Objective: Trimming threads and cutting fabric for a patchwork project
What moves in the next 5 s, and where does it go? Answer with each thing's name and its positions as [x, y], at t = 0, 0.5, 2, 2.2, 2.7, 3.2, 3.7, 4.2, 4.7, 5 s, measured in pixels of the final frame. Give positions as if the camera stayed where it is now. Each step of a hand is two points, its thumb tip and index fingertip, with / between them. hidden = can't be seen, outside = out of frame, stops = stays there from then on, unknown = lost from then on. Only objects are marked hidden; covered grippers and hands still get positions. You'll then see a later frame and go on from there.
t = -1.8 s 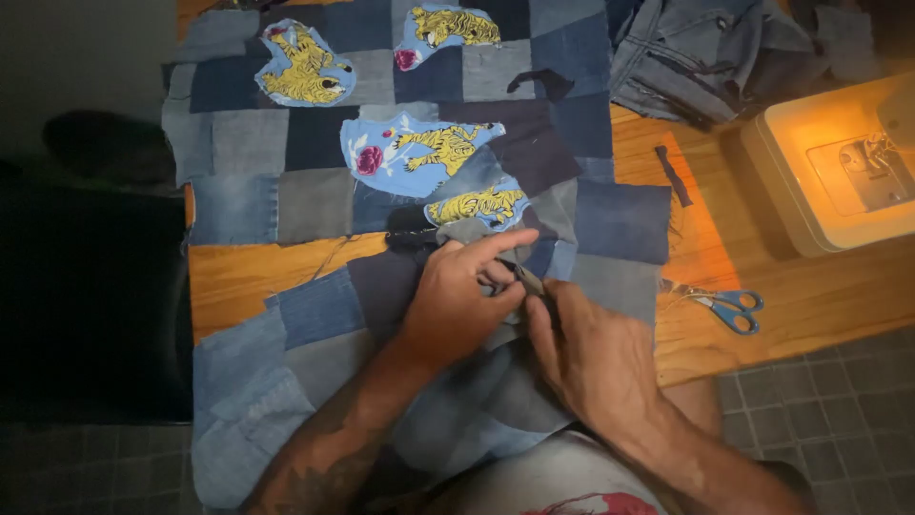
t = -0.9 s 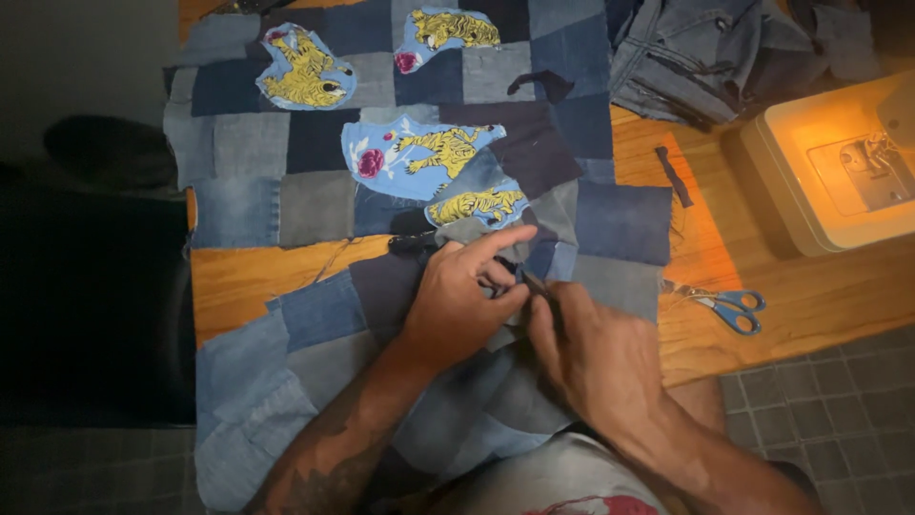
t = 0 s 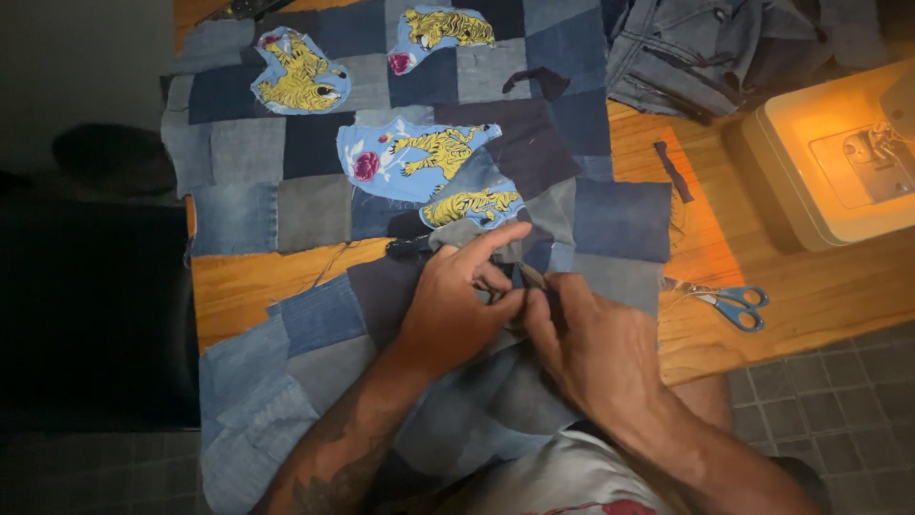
purple thread snips: [535, 279] [535, 276] [538, 272] [538, 270] [538, 270] [570, 272] [561, 256] [583, 272] [553, 279] [553, 279]
left hand: [510, 290]/[530, 229] [510, 296]/[531, 227] [524, 301]/[524, 208] [530, 302]/[525, 209] [535, 302]/[519, 207] [522, 299]/[514, 204] [541, 267]/[541, 237] [537, 285]/[534, 217] [536, 291]/[553, 233] [533, 287]/[553, 233]
right hand: [533, 301]/[552, 287] [534, 298]/[550, 288] [537, 290]/[552, 282] [538, 286]/[550, 282] [541, 285]/[553, 278] [540, 277]/[565, 252] [548, 258]/[555, 240] [570, 283]/[582, 261] [548, 302]/[564, 302] [548, 300]/[566, 308]

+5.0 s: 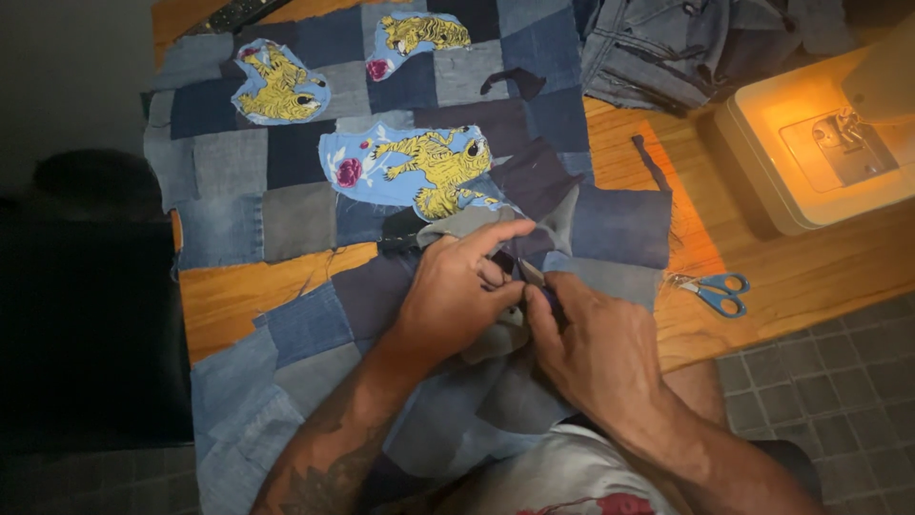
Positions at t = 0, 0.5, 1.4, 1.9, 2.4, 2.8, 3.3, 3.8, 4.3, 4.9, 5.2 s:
purple thread snips: [536, 276] [540, 279] [542, 281] [540, 277] [544, 278] [546, 280] [551, 278] [547, 275] [596, 235] [580, 193] [586, 186]
left hand: [517, 285]/[533, 231] [518, 288]/[538, 228] [516, 293]/[539, 224] [519, 295]/[539, 224] [517, 301]/[543, 222] [514, 299]/[539, 213] [523, 300]/[537, 211] [525, 301]/[537, 212] [528, 311]/[535, 192] [526, 324]/[553, 244] [542, 255]/[558, 233]
right hand: [531, 297]/[551, 304] [535, 297]/[551, 302] [538, 301]/[556, 299] [538, 294]/[553, 306] [538, 296]/[559, 299] [541, 297]/[563, 305] [542, 296]/[562, 287] [540, 291]/[557, 284] [551, 231]/[576, 209] [552, 194]/[558, 203] [566, 186]/[568, 192]

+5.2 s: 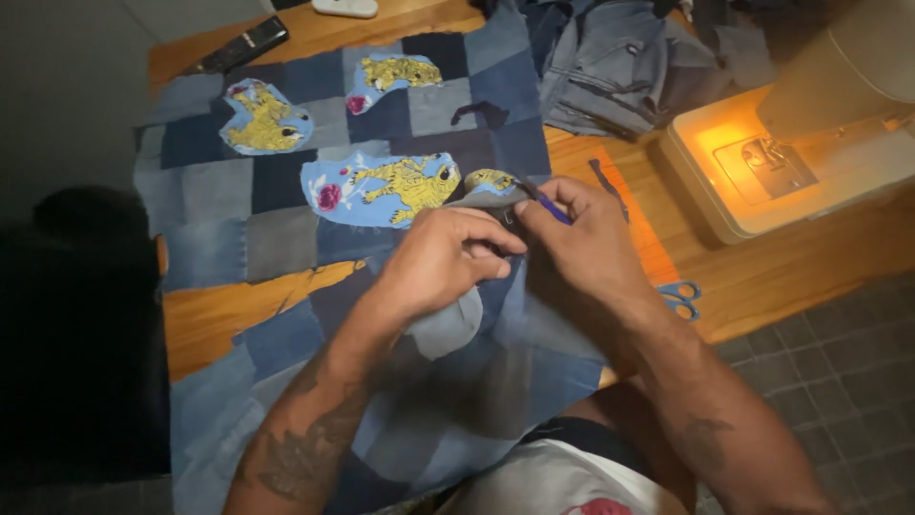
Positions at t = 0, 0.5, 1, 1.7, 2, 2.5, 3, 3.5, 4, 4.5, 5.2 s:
purple thread snips: [545, 203] [549, 284] [528, 296] [533, 296] [532, 294] [537, 293] [535, 291] [535, 292] [600, 226] [582, 159] [582, 146]
left hand: [509, 268]/[522, 247] [516, 293]/[525, 246] [514, 290]/[531, 244] [516, 293]/[529, 242] [513, 299]/[529, 242] [510, 299]/[531, 241] [508, 298]/[529, 236] [506, 298]/[527, 231] [501, 312]/[496, 243] [533, 302]/[489, 253] [528, 279]/[527, 280]
right hand: [527, 204]/[530, 210] [538, 303]/[556, 305] [524, 315]/[542, 319] [528, 310]/[547, 314] [529, 308]/[547, 317] [532, 305]/[548, 306] [531, 305]/[549, 306] [527, 304]/[547, 305] [544, 220]/[566, 220] [523, 182]/[574, 182] [508, 144]/[570, 155]

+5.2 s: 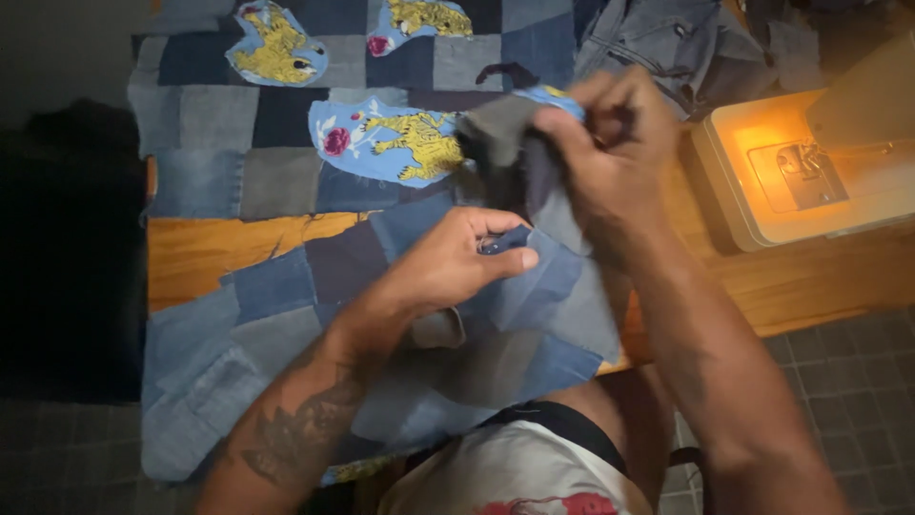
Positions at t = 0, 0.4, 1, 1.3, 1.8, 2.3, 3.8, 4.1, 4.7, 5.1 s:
purple thread snips: [620, 122] [579, 151] [572, 266] [560, 239] [541, 238] [544, 242] [541, 243] [541, 245] stops
left hand: [535, 257]/[534, 259] [520, 262]/[494, 246] [519, 246]/[514, 226] [514, 254]/[520, 216] [513, 263]/[529, 228] [520, 266]/[536, 225] stops
right hand: [541, 107]/[605, 130] [555, 143]/[573, 139] [571, 281]/[571, 246] [569, 258]/[568, 225] [561, 256]/[544, 223] [562, 254]/[547, 212] [578, 257]/[545, 224] [579, 259]/[546, 234] [573, 258]/[555, 242] [585, 261]/[560, 244]

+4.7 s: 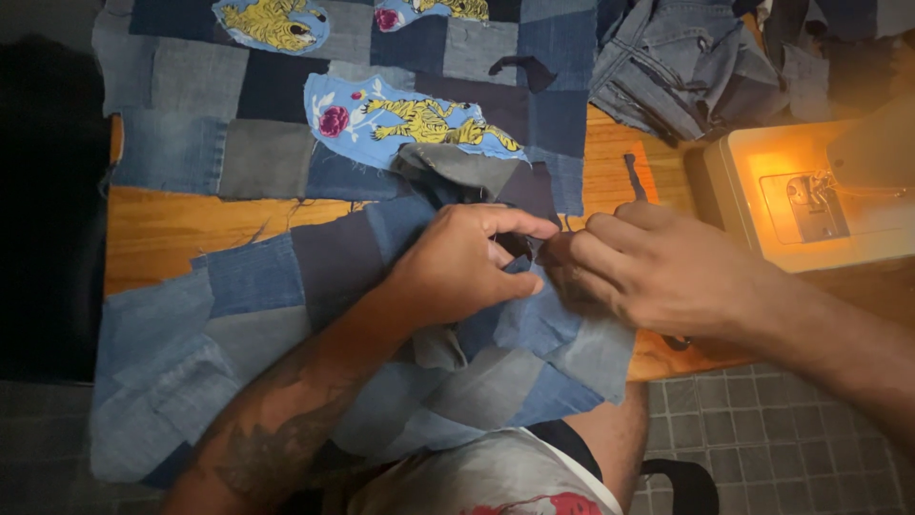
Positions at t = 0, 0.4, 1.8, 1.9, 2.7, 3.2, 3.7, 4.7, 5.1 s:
left hand: [530, 284]/[555, 238] [528, 283]/[556, 237] [527, 287]/[557, 233] [528, 288]/[557, 234] [528, 292]/[557, 232] [530, 287]/[552, 223] [522, 289]/[543, 216] [507, 298]/[537, 230] [510, 298]/[539, 226]
right hand: [586, 275]/[568, 256] [597, 279]/[573, 258] [604, 289]/[574, 263] [598, 293]/[568, 268] [587, 288]/[562, 261] [583, 274]/[583, 269] [584, 278]/[581, 270] [578, 286]/[571, 276] [575, 284]/[564, 277]

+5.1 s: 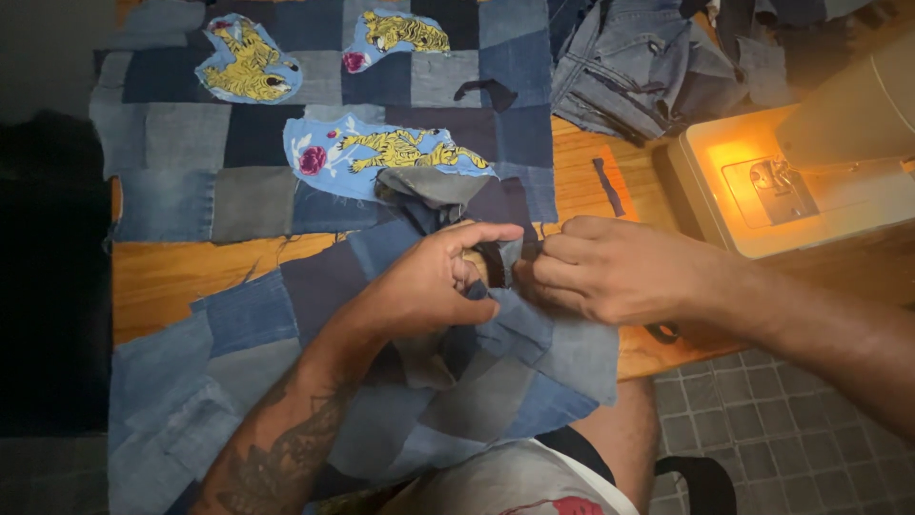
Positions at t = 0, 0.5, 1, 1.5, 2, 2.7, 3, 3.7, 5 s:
purple thread snips: hidden [550, 290] [551, 290] [540, 290] [538, 291] [534, 293] stops
left hand: [492, 308]/[514, 235] [501, 312]/[530, 282] [513, 305]/[534, 251] [528, 316]/[555, 243] [520, 320]/[545, 240] [516, 320]/[540, 236] [515, 320]/[540, 232] stops
right hand: [541, 287]/[534, 281] [573, 300]/[552, 268] [576, 307]/[553, 264] [579, 300]/[542, 269] [569, 298]/[543, 271] [568, 300]/[539, 275] [578, 301]/[544, 273] [560, 299]/[538, 276] [554, 297]/[548, 282]

